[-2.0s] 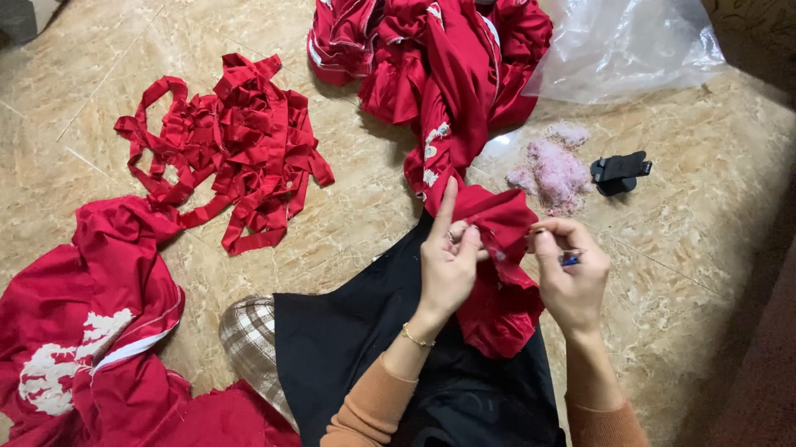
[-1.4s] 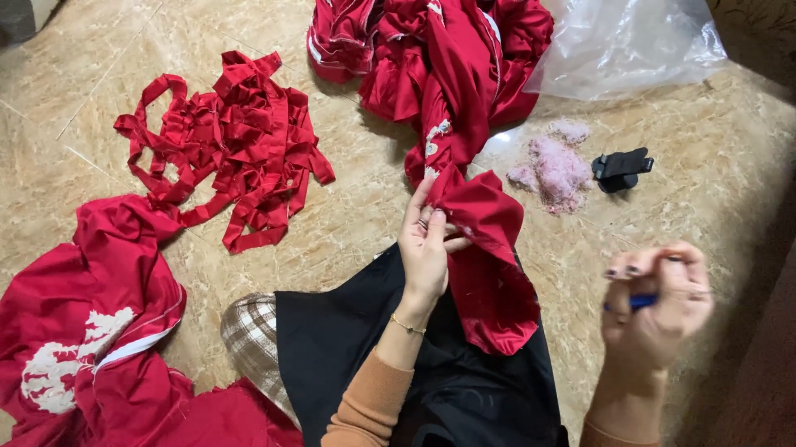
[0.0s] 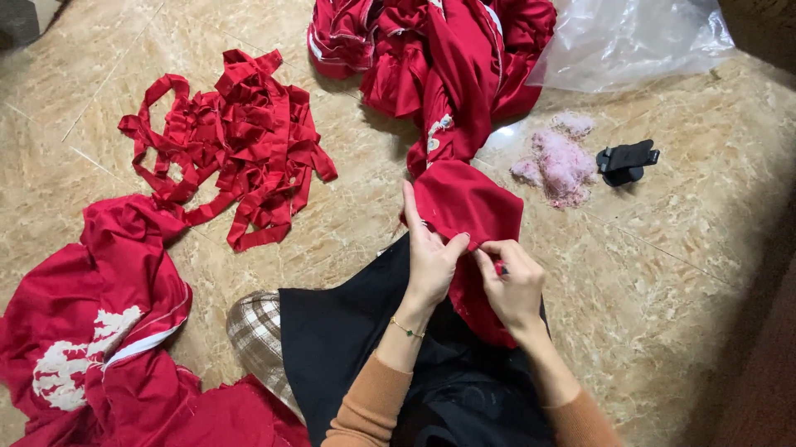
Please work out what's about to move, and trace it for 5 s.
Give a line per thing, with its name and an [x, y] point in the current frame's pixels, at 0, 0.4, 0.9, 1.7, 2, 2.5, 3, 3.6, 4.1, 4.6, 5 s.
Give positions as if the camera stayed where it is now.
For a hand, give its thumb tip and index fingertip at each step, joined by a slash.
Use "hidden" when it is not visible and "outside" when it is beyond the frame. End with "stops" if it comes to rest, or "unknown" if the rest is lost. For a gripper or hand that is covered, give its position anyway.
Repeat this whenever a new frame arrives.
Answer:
blue seam ripper: hidden [509, 273] [538, 272] [587, 270] [630, 277] [708, 290] [510, 271] [568, 273] [527, 277] [532, 273] [536, 271]
left hand: [467, 237]/[403, 185] [479, 259]/[429, 211] [472, 251]/[429, 208] [463, 240]/[450, 212] [470, 245]/[447, 213] [465, 243]/[413, 209] [461, 247]/[406, 210] [474, 260]/[450, 223] [483, 268]/[456, 220] [474, 271]/[472, 231] [482, 270]/[466, 225]
right hand: [477, 248]/[481, 248] [485, 251]/[487, 256] [486, 248]/[487, 243] [542, 248]/[544, 240] [484, 245]/[482, 243] [702, 233]/[689, 249] [484, 268]/[483, 265] [543, 248]/[539, 246] [507, 253]/[503, 254] [488, 253]/[485, 253] [516, 250]/[509, 251]

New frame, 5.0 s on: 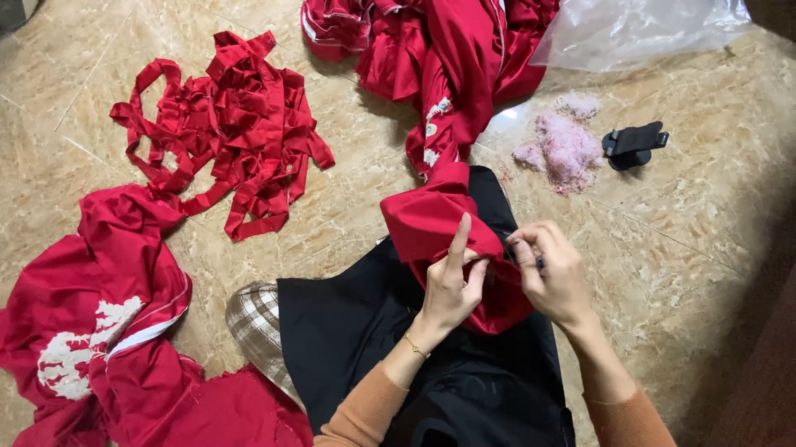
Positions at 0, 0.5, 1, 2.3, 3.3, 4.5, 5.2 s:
blue seam ripper: [539, 262] [541, 260] [543, 259] [632, 240] hidden [555, 256] [543, 266]
left hand: [483, 261]/[465, 216] [481, 263]/[484, 228] [485, 259]/[487, 229] [483, 249]/[462, 191] [480, 229]/[424, 191] [481, 239]/[422, 190] [479, 230]/[476, 205]
right hand: [518, 240]/[510, 242] [491, 249]/[488, 243] [517, 238]/[509, 239] [592, 220]/[588, 215] [518, 246]/[517, 252] [525, 230]/[522, 232] [510, 246]/[514, 233]

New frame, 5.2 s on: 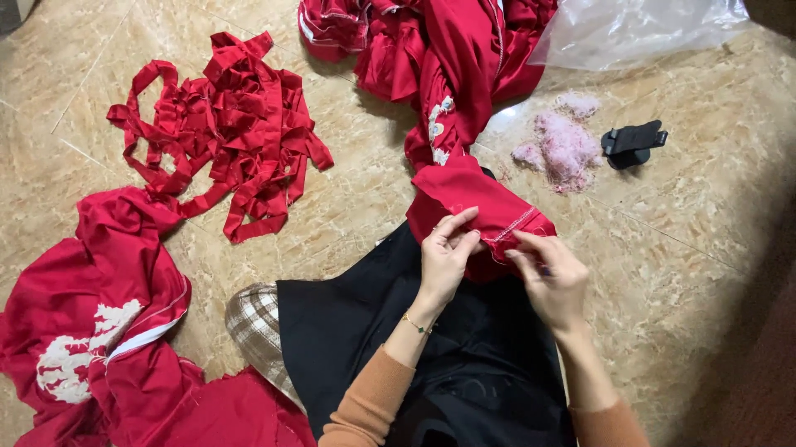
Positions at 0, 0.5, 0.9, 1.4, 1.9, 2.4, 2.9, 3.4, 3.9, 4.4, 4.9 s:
blue seam ripper: [544, 269] [599, 273] [621, 276] [652, 281] [529, 272] [526, 261] [521, 270] [530, 257] [533, 264] [528, 281] [517, 284]
left hand: [480, 233]/[477, 207] [471, 238]/[436, 192] [478, 244]/[437, 188] [459, 238]/[471, 219] [466, 235]/[445, 189] [469, 241]/[441, 195] [466, 237]/[410, 186] [470, 242]/[417, 192] [453, 242]/[433, 223] [470, 269]/[454, 265] [482, 269]/[466, 265]
right hand: [511, 248]/[515, 235] [570, 241]/[567, 246] [495, 227]/[489, 231] [617, 244]/[627, 241] [494, 247]/[495, 241] [506, 232]/[504, 235] [486, 250]/[488, 246] [507, 237]/[503, 237] [508, 242]/[503, 246] [505, 262]/[502, 262] [501, 262]/[494, 262]

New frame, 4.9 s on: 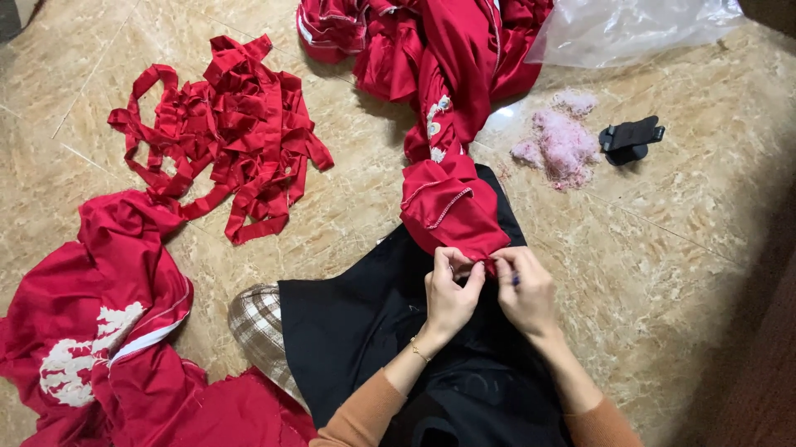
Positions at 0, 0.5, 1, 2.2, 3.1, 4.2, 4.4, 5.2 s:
blue seam ripper: [515, 279] [646, 271] [525, 258] hidden hidden hidden hidden hidden
left hand: [481, 265]/[464, 262] [460, 240]/[467, 227] [450, 223]/[439, 196] [466, 212]/[464, 160] [514, 301]/[516, 301] [426, 245]/[436, 231] [427, 249]/[435, 236] [420, 241]/[430, 226]
right hand: [499, 258]/[492, 258] [643, 230]/[648, 230] [486, 247]/[491, 236] [614, 127]/[614, 122] [475, 236]/[491, 203] [457, 244]/[458, 245] [458, 240]/[457, 237] [457, 228]/[456, 226]

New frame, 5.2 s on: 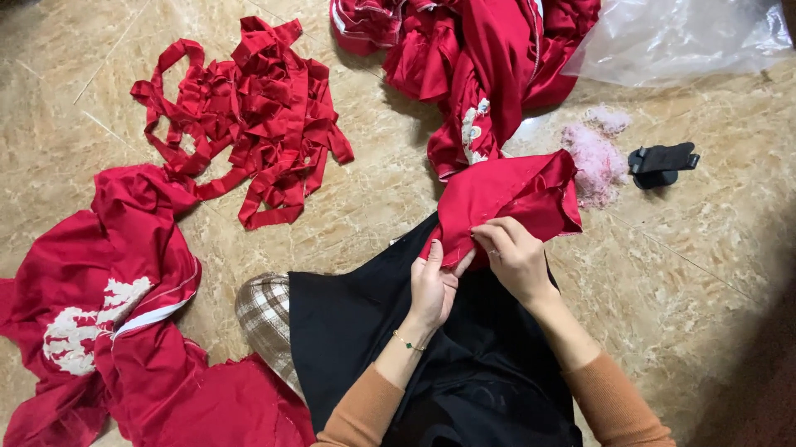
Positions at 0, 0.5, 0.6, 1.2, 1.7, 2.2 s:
left hand: [436, 238]/[447, 225] [423, 241]/[434, 231] [422, 238]/[439, 233] [452, 226]/[454, 217] [440, 252]/[456, 241] [433, 257]/[435, 240]
right hand: [476, 229]/[475, 228] [519, 202]/[516, 204] [507, 201]/[505, 205] [480, 212]/[479, 209] [630, 155]/[638, 155] [541, 190]/[560, 155]

